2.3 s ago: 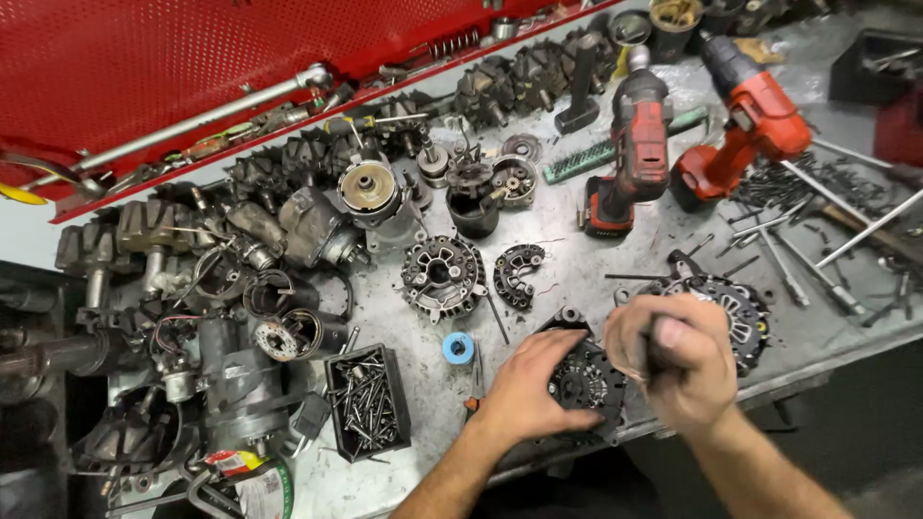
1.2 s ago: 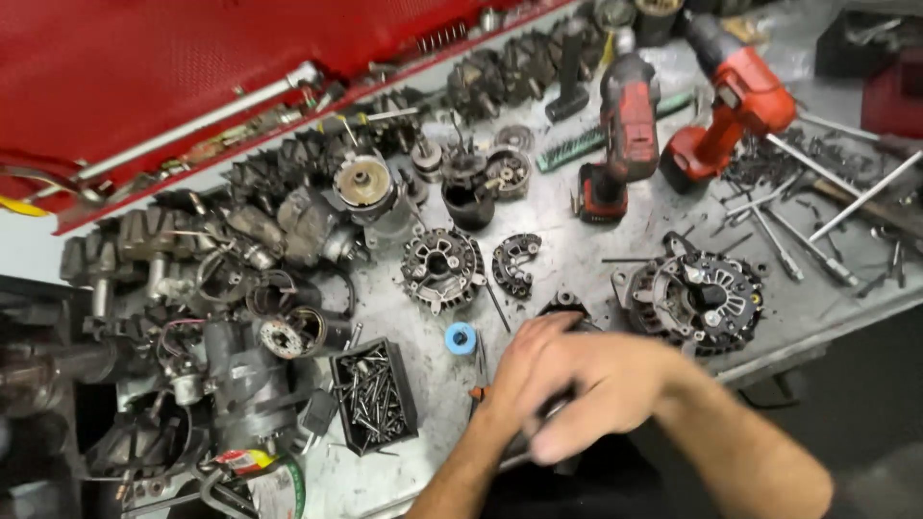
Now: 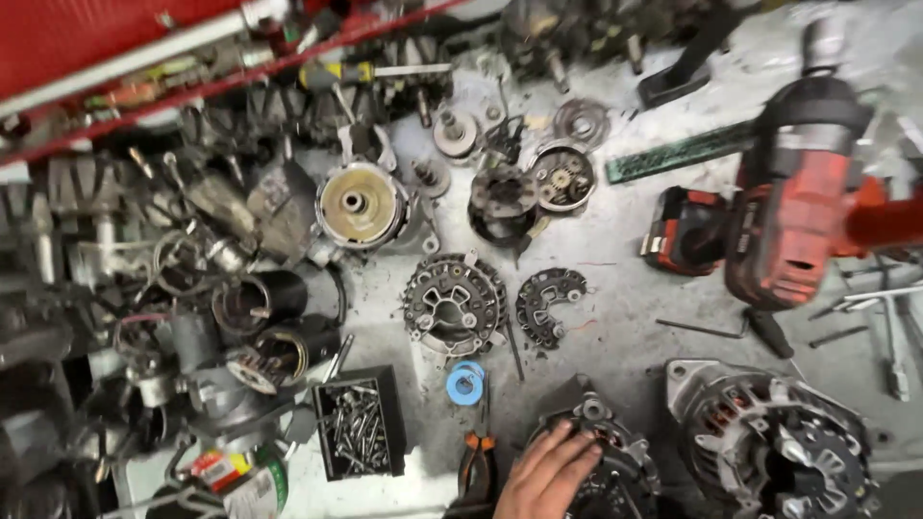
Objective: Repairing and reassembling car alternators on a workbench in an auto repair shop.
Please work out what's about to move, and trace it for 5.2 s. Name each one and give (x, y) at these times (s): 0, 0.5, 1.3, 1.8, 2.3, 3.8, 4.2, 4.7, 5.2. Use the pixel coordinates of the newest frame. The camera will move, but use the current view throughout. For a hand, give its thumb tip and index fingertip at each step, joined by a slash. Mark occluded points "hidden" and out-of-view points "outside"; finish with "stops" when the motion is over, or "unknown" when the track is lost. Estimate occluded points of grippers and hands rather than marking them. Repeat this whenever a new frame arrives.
alternator with black plastic cover: (603, 464) (621, 503) outside outside outside outside outside outside outside
left hand: (581, 483)/(594, 453) outside/(613, 459) outside outside outside outside outside outside outside/(617, 513)
right hand: (816, 500)/(796, 488) outside outside outside outside outside outside outside outside

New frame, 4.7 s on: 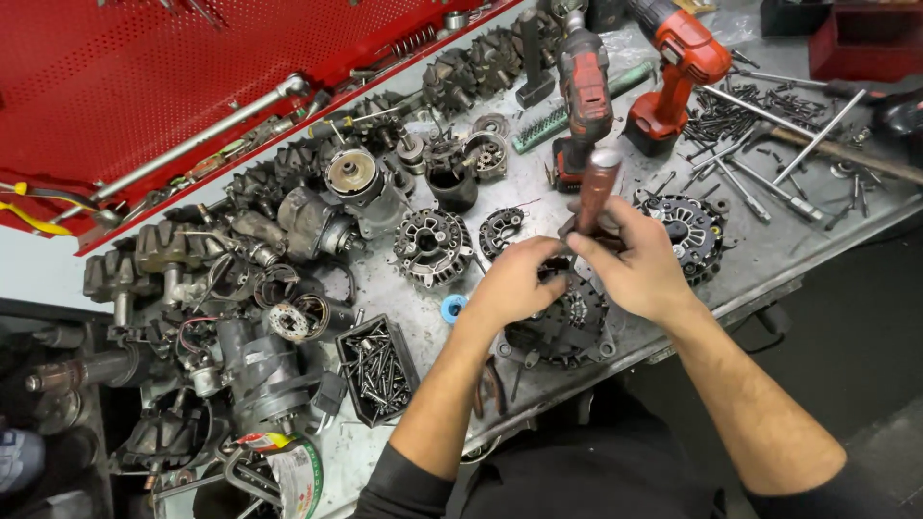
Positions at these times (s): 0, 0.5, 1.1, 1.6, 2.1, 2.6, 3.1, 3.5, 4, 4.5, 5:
large screwdriver with red-brown handle: (593, 202) (879, 143) (727, 217) (713, 207) stops
steel T-handle socket wrench: (773, 189) (773, 189) (773, 189) (777, 171) (760, 171) (822, 132) (900, 156) (856, 172) (813, 154) (825, 135) (659, 40)
left hand: (563, 286)/(567, 256) (568, 287)/(554, 265) (581, 253)/(563, 237) (558, 247)/(549, 240) (516, 249)/(501, 231) (553, 370)/(523, 286) (549, 386)/(510, 301) (544, 384)/(498, 308) (518, 350)/(490, 303) (644, 187)/(631, 166) (657, 119)/(650, 99)
right hand: (573, 241)/(575, 217) (800, 185)/(819, 161) (732, 238)/(745, 223) (767, 209)/(780, 192) (765, 212)/(776, 193) (824, 171)/(834, 170) (896, 176)/(881, 166) (843, 187)/(837, 168) (788, 189)/(807, 169) (791, 205)/(801, 193) (693, 117)/(692, 84)

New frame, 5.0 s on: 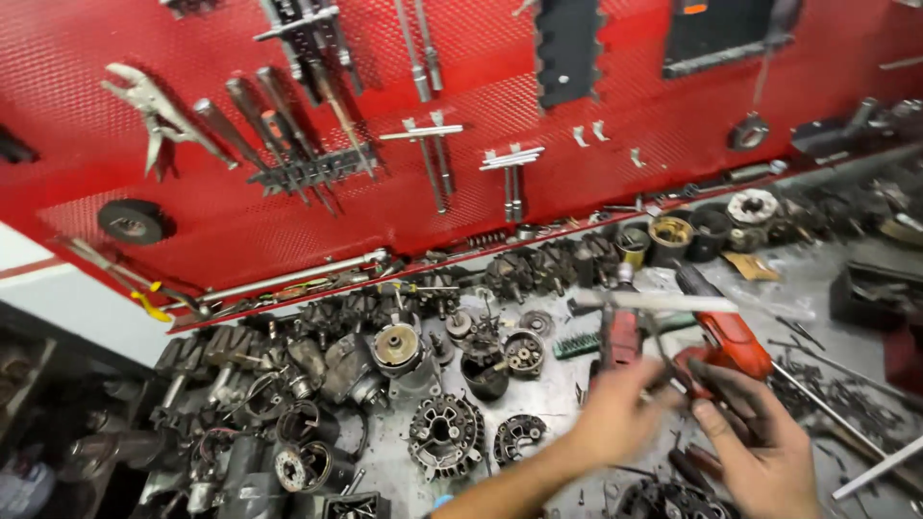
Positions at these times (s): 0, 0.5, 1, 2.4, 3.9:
steel T-handle socket wrench: (663, 350) (431, 332) (427, 346) (508, 199) (482, 206)
steel T-handle socket wrench: (512, 187) (512, 187) (499, 175) (642, 280) (436, 472)
slim steel T-handle socket wrench: (508, 190) (508, 190) (494, 175) (659, 259) (553, 175)
left hand: (668, 394)/(665, 370) (458, 377)/(452, 357) (460, 397)/(456, 377) (513, 232)/(491, 221) (462, 485)/(474, 466)
right hand: (704, 403)/(709, 370) (526, 232)/(539, 217) (495, 190)/(514, 191) (652, 290)/(659, 289) (511, 274)/(513, 248)

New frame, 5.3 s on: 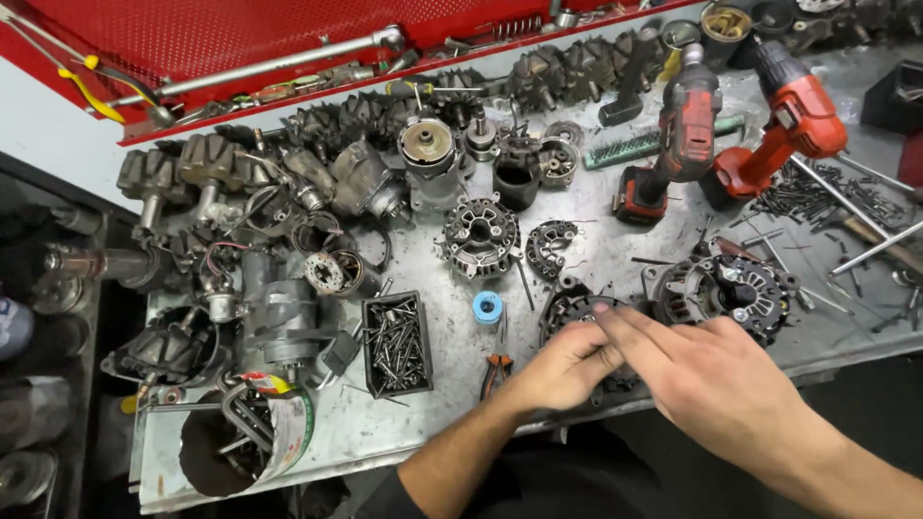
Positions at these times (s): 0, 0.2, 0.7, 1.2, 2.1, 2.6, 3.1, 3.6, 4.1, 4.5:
alternator with black plastic cover: (584, 329) (593, 337) (584, 346) (587, 360) (595, 313) (594, 313) (597, 318) (610, 330) stops
steel T-handle socket wrench: (606, 334) (602, 319) (581, 353) (596, 347) (636, 364) (682, 270) (661, 292) (639, 315) (624, 314) (613, 317)
left hand: (626, 349)/(632, 350) (616, 348)/(625, 337) (585, 406)/(602, 327) (566, 389)/(615, 322) (608, 376)/(593, 299) (632, 362)/(592, 279) (619, 383)/(605, 304) (619, 340)/(628, 320) (610, 338)/(612, 320) (605, 342)/(609, 319)
right hand: (649, 366)/(603, 307) (640, 364)/(599, 300) (586, 342)/(595, 334) (571, 323)/(590, 324) (608, 373)/(622, 357) (622, 297)/(658, 304) (600, 349)/(607, 338) (625, 338)/(654, 271) (614, 330)/(617, 288) (611, 343)/(618, 291)

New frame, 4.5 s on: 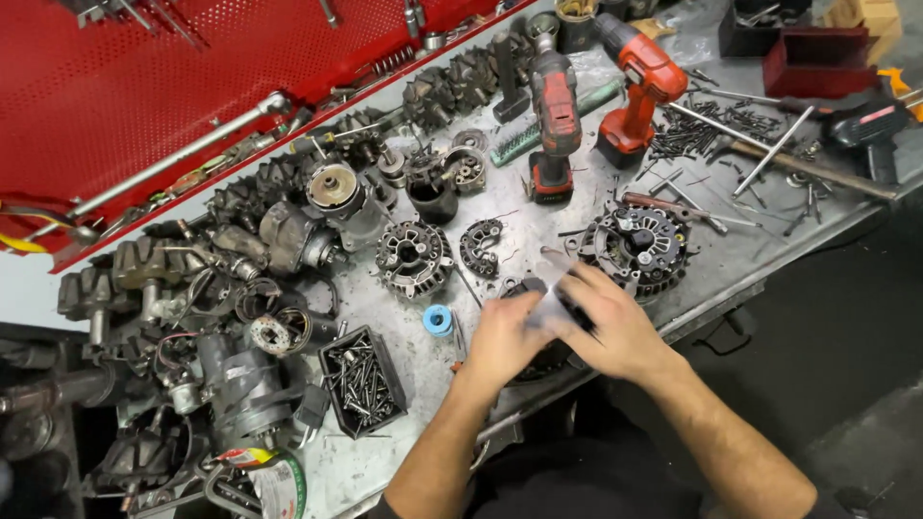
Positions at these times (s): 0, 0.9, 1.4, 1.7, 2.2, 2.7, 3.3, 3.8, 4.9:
alternator with black plastic cover: (539, 329) (539, 329) (562, 325) (560, 335) (572, 316) (581, 293) (587, 303) (539, 344) (553, 345)
steel T-handle socket wrench: (549, 300) (585, 305) (603, 284) (676, 307) (753, 229) (748, 203) (755, 217) stops
left hand: (553, 325)/(552, 302) (584, 337)/(578, 295) (575, 349)/(572, 289) (576, 344)/(578, 307) (580, 323)/(565, 290) (569, 329)/(552, 301) (591, 342)/(573, 317) (556, 366)/(555, 328) (537, 346)/(522, 305)
right hand: (548, 325)/(540, 275) (552, 313)/(544, 280) (570, 299)/(555, 279) (645, 309)/(625, 303) (749, 234)/(755, 223) (753, 215)/(757, 200) (641, 319)/(647, 297) (580, 331)/(580, 292) (587, 320)/(587, 289)

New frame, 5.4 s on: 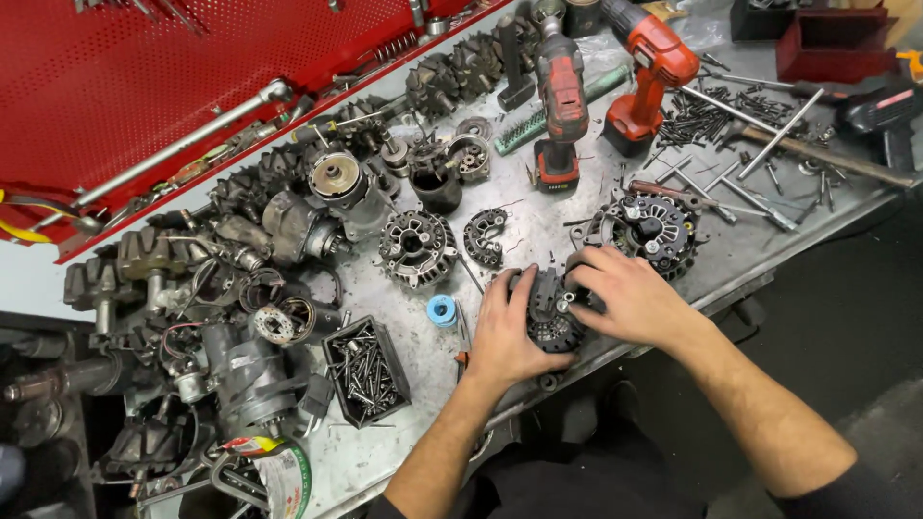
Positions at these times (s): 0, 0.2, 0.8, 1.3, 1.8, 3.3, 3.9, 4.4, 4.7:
alternator with black plastic cover: (552, 314) (549, 310) (551, 309) (548, 306) (551, 315) (569, 299) (563, 293) stops
large screwdriver with red-brown handle: (688, 199) (688, 199) (688, 199) (688, 199) (763, 156) (668, 359) (655, 351) (677, 359) (654, 356)
small steel nut: (562, 304) (563, 300) (694, 244) hidden hidden (744, 199) stops
left hand: (568, 361)/(528, 267) (567, 351)/(524, 268) (569, 342)/(528, 279) (582, 337)/(523, 270) (557, 352)/(502, 293) (587, 336)/(550, 269) (587, 331)/(550, 273) (583, 337)/(550, 264) (583, 330)/(554, 265)
right hand: (574, 314)/(574, 285) (577, 311)/(577, 283) (693, 264)/(697, 244) (684, 221)/(696, 194) (756, 173)/(769, 165) (673, 388)/(669, 354) (648, 366)/(650, 356) (670, 376)/(693, 375) (650, 374)/(671, 373)

